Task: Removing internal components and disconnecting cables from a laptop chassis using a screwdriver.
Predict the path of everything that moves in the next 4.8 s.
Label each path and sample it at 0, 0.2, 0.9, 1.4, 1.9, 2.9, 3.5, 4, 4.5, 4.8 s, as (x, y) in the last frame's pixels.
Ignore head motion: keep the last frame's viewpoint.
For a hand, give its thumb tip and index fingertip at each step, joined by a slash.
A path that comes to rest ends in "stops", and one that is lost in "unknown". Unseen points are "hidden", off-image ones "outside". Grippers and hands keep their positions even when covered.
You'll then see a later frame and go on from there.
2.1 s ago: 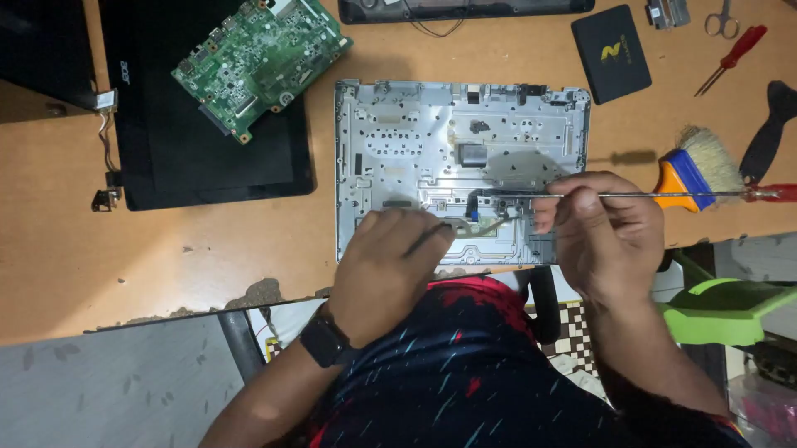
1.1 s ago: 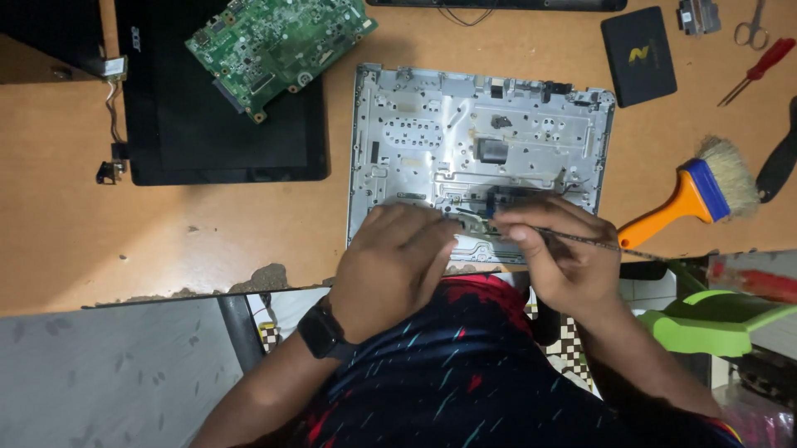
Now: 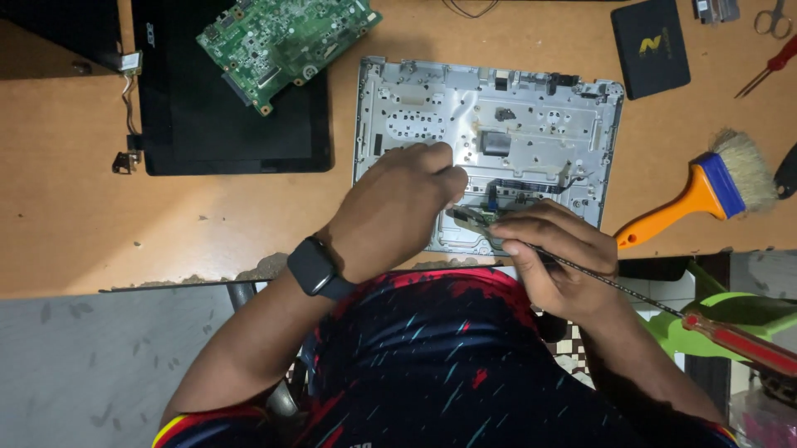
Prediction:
long red-handled screwdriver: (648, 301) (651, 301) (647, 292) (630, 290) (629, 291) (636, 218) (624, 185) (603, 150) (589, 160) (572, 141)
left hand: (441, 187)/(455, 195) (443, 183)/(456, 194) (438, 194)/(455, 190) (439, 226)/(457, 215) (440, 223)/(455, 214) (437, 225)/(452, 216) (442, 228)/(452, 220) (539, 227)/(547, 174) (527, 183)/(536, 189) (512, 178)/(532, 188)
right hand: (505, 235)/(492, 233) (506, 234)/(493, 232) (517, 221)/(501, 220) (508, 216)/(494, 217) (503, 213)/(488, 211) (481, 192)/(478, 194) (470, 175)/(503, 203) (519, 197)/(499, 178) (522, 193)/(547, 204) (493, 176)/(485, 166)

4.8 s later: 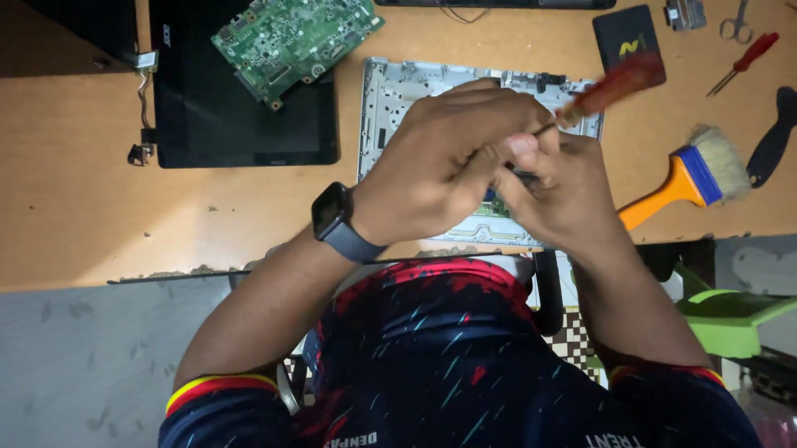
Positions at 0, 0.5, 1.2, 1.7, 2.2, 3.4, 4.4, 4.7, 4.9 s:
long red-handled screwdriver: (568, 117) (563, 138) (525, 128) (553, 131) (575, 133) (572, 149) (597, 167) (662, 165) (664, 178)
left hand: (521, 134)/(535, 155) (527, 151)/(543, 168) (506, 151)/(517, 148) (453, 196)/(448, 176) (440, 220)/(456, 207) (450, 223)/(457, 208) (451, 223)/(454, 203) (451, 225)/(454, 207) (462, 234)/(457, 208)
right hand: (493, 162)/(487, 150) (509, 180)/(508, 183) unknown

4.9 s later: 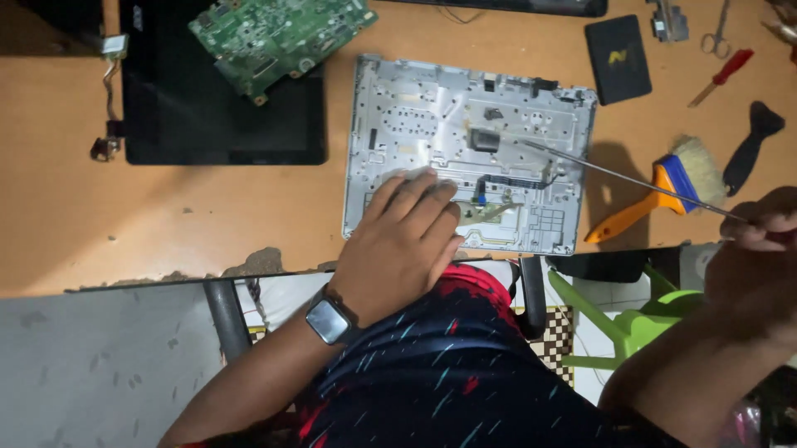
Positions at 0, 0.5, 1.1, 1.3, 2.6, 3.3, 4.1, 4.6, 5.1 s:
long red-handled screwdriver: (654, 188) (658, 188) (674, 211) (683, 208) (698, 282) (696, 268) (666, 235) (643, 249) (635, 255)
left hand: (459, 242)/(455, 215) (458, 230)/(473, 183) (461, 229)/(463, 196) (461, 228)/(466, 195) (459, 232)/(466, 198) (433, 234)/(468, 215) (469, 250)/(465, 243) stops
right hand: outside/(796, 220) (755, 200)/(767, 189) outside outside/(783, 200) outside/(796, 267) (763, 305)/(763, 247) (553, 239)/(542, 221) (531, 252)/(523, 243) (516, 264)/(518, 243)

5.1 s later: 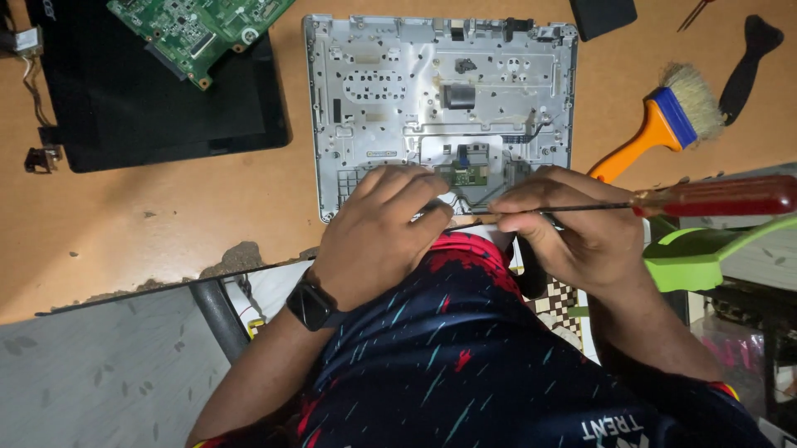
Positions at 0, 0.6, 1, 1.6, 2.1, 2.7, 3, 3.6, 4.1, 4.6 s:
long red-handled screwdriver: (623, 205) (631, 210) (614, 241) (544, 235) (533, 236) (538, 239) (560, 260) (543, 222) (549, 240) (543, 208)
left hand: (448, 218)/(441, 216) (447, 220)/(441, 215) (449, 220)/(441, 216) (443, 224)/(462, 210) (444, 229)/(451, 217) (452, 223)/(462, 206) (454, 225)/(457, 210) (445, 224)/(458, 205) (446, 224)/(459, 215) (450, 218)/(455, 211)
right hand: (498, 230)/(498, 207) (503, 223)/(504, 209) (492, 242)/(491, 219) (502, 209)/(487, 222) (479, 220)/(474, 224) (475, 215)/(467, 215) (477, 214)/(468, 223) (483, 218)/(471, 225) (466, 216)/(465, 224) (460, 212)/(469, 223)

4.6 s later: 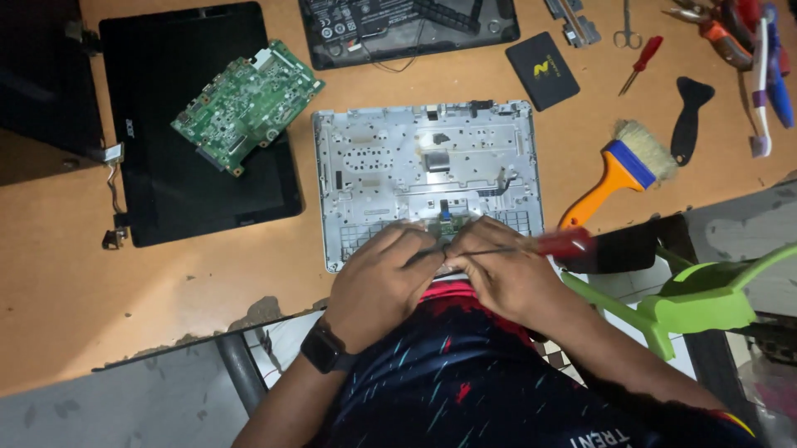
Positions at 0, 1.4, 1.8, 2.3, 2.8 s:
long red-handled screwdriver: (517, 249) (658, 164) (642, 188) (555, 160) (522, 155)
left hand: (439, 264)/(442, 258) (439, 248)/(422, 204) (435, 262)/(437, 227) (432, 262)/(438, 245) (431, 262)/(437, 245)
right hand: (445, 258)/(455, 267) (495, 201)/(494, 196) (494, 205)/(499, 199) (434, 201)/(429, 204) (418, 202)/(418, 206)

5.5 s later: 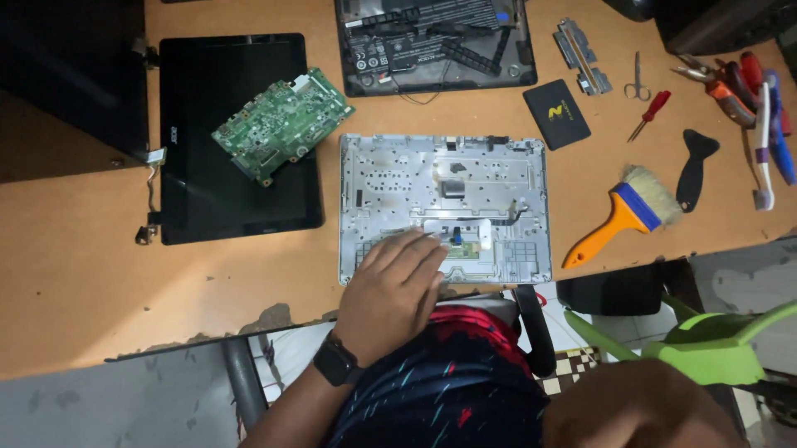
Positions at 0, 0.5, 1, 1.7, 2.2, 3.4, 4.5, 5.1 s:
long red-handled screwdriver: hidden hidden hidden (681, 247) (654, 235) (588, 199) (574, 178) (575, 180)
left hand: (442, 278)/(449, 252) (438, 269)/(441, 242) (443, 269)/(442, 241) (489, 252)/(488, 222) (465, 270)/(482, 262) (467, 275)/(477, 267) (483, 247)/(495, 224) (575, 202)/(540, 224)

